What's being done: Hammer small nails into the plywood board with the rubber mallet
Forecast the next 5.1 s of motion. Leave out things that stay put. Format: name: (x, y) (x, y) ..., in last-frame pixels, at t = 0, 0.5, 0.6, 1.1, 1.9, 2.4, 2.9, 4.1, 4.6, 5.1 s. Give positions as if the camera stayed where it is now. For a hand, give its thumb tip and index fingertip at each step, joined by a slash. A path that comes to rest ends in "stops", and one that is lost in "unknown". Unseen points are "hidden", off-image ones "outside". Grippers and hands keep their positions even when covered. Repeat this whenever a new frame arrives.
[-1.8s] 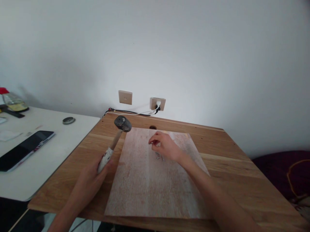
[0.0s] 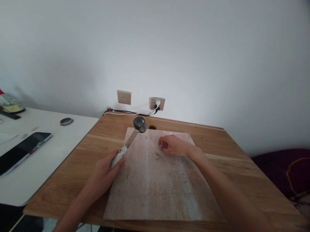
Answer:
rubber mallet with white handle: (126, 146) (125, 147) (125, 147) (124, 148) (133, 145) (130, 145) (131, 146) (138, 146) (132, 143) (135, 145)
small nail: (160, 148) (155, 136) (149, 135) (144, 136) hidden hidden hidden hidden hidden hidden
small nail: hidden hidden hidden hidden hidden (153, 145) (151, 136) hidden hidden hidden
small nail: hidden hidden hidden hidden hidden hidden hidden hidden (157, 149) (155, 134)
left hand: (124, 157)/(125, 155) (123, 159)/(124, 155) (122, 159)/(124, 155) (123, 159)/(123, 155) (128, 157)/(130, 154) (125, 156)/(127, 153) (127, 157)/(129, 155) (133, 156)/(134, 155) (130, 152)/(131, 151) (132, 155)/(134, 154)
right hand: (166, 149)/(160, 148) (159, 139)/(154, 138) (154, 137)/(149, 137) (146, 136)/(144, 136) (158, 149)/(155, 151) (158, 147)/(154, 147) (154, 138)/(149, 137) (161, 144)/(158, 143) (160, 150)/(158, 151) (159, 138)/(154, 138)

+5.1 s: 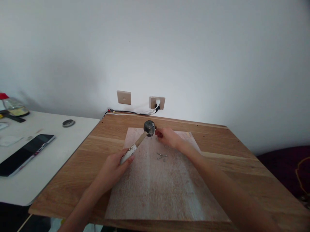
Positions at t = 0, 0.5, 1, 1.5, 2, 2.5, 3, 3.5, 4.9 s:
rubber mallet with white handle: (136, 145) (137, 145) (143, 144) (140, 143) (141, 145) (151, 144) (150, 143) stops
small nail: hidden hidden hidden hidden hidden hidden (163, 158) (168, 137) hidden
left hand: (133, 156)/(135, 154) (134, 156)/(136, 156) (140, 155)/(141, 154) (138, 153)/(139, 151) (138, 155)/(140, 154) (148, 153)/(148, 154) (148, 153)/(147, 154) (146, 153)/(146, 154) (147, 151)/(147, 151)
right hand: (160, 138)/(155, 138) (158, 138)/(154, 132) (168, 148)/(166, 145) (170, 138)/(166, 139) (164, 137)/(160, 136) (172, 142)/(169, 135) (167, 162)/(166, 168) (171, 138)/(168, 138) (162, 155)/(162, 158)

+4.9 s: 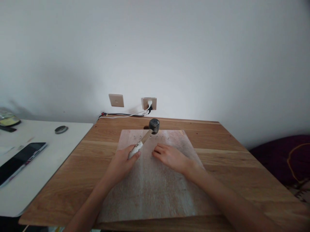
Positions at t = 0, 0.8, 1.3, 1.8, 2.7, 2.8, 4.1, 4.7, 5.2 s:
rubber mallet with white handle: (141, 142) (148, 143) (157, 144) (150, 142) (159, 143) (160, 144) (165, 145) (169, 160) (169, 160)
plywood board: (155, 168) (155, 168) (155, 168) (155, 168) (155, 168) (155, 168) (155, 168) (155, 168) (185, 166)
small nail: (153, 154) (168, 136) (183, 136) (208, 136) stops
small nail: hidden hidden hidden (152, 159) (178, 136) (178, 136) hidden hidden (214, 137)
left hand: (139, 153)/(140, 152) (145, 153)/(145, 155) (154, 153)/(154, 153) (148, 150)/(149, 151) (157, 153)/(156, 155) (157, 153)/(156, 155) (161, 154)/(162, 154) (143, 171)/(145, 165) (152, 163)/(150, 160)
right hand: (155, 155)/(156, 158) (169, 138)/(166, 137) (178, 139)/(176, 132) (153, 161)/(152, 163) (177, 138)/(174, 137) (177, 138)/(174, 137) (186, 143)/(187, 134) (210, 194)/(204, 183) (233, 198)/(228, 185)

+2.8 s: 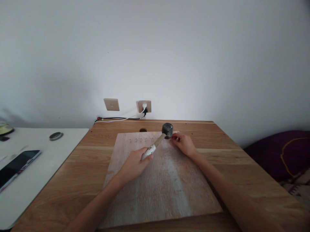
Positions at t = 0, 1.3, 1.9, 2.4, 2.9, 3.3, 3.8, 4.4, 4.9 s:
rubber mallet with white handle: (155, 146) (160, 147) (164, 162) stops
plywood board: (152, 169) (152, 169) (152, 169) (181, 167) (215, 163) (186, 157) (151, 164) stops
small nail: (130, 140) (130, 140) (130, 140) (130, 140) (130, 140) (130, 140) (130, 140) (136, 132) hidden
small nail: (172, 137) hidden hidden (203, 137) (203, 137) (203, 137) (203, 137) hidden hidden
left hand: (152, 155)/(151, 158) (156, 156)/(157, 156) (138, 174)/(140, 168) (148, 165)/(146, 163) (203, 195)/(200, 178) (157, 167)/(156, 167) unknown
right hand: (173, 140)/(169, 138) (181, 144)/(182, 135) (204, 193)/(197, 183) (227, 196)/(222, 184) (289, 200)/(269, 185) (251, 205)/(234, 191) (204, 156)/(197, 156) (170, 133)/(168, 135) (162, 135)/(161, 136)

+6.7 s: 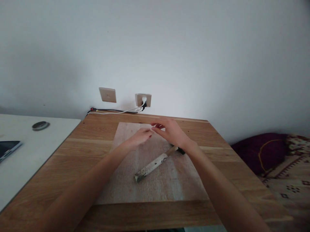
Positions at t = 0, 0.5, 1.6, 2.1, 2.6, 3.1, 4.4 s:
rubber mallet with white handle: (162, 157) (162, 157) (162, 157) (162, 157) (173, 163) (203, 180) (206, 172)
plywood board: (150, 158) (150, 158) (115, 154) (121, 154) (163, 161) (158, 163) (158, 163)
left hand: (154, 133)/(151, 136) (152, 150)/(158, 148) (82, 166)/(87, 158) (75, 169)/(77, 163) (123, 175)/(126, 170) (152, 151)/(153, 151) (178, 135)/(181, 135)
right hand: (153, 128)/(148, 126) (161, 159)/(159, 152) (155, 184)/(154, 169) (160, 181)/(159, 170) (172, 167)/(168, 161) (205, 185)/(198, 175) (205, 177)/(201, 168)

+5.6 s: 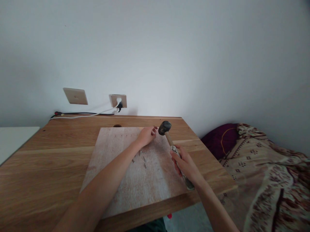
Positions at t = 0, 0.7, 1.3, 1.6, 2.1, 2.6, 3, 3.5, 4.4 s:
rubber mallet with white handle: (173, 149) (173, 152) (175, 153) (176, 153) (172, 151) (166, 151) (172, 160) (172, 160) (167, 156)
left hand: (154, 135)/(158, 131) (145, 151)/(145, 146) (148, 139)/(151, 139) (149, 134)/(152, 134) (148, 135)/(151, 132) (146, 142)/(148, 138) (147, 148)/(151, 151) (142, 134)/(145, 134) (143, 135)/(145, 133)
right hand: (170, 151)/(170, 149) (170, 155)/(170, 153) (170, 155)/(170, 154) (170, 155)/(170, 155) (166, 153)/(166, 150) (162, 154)/(163, 150) (168, 162)/(167, 157) (168, 164)/(167, 159) (164, 159)/(163, 156)

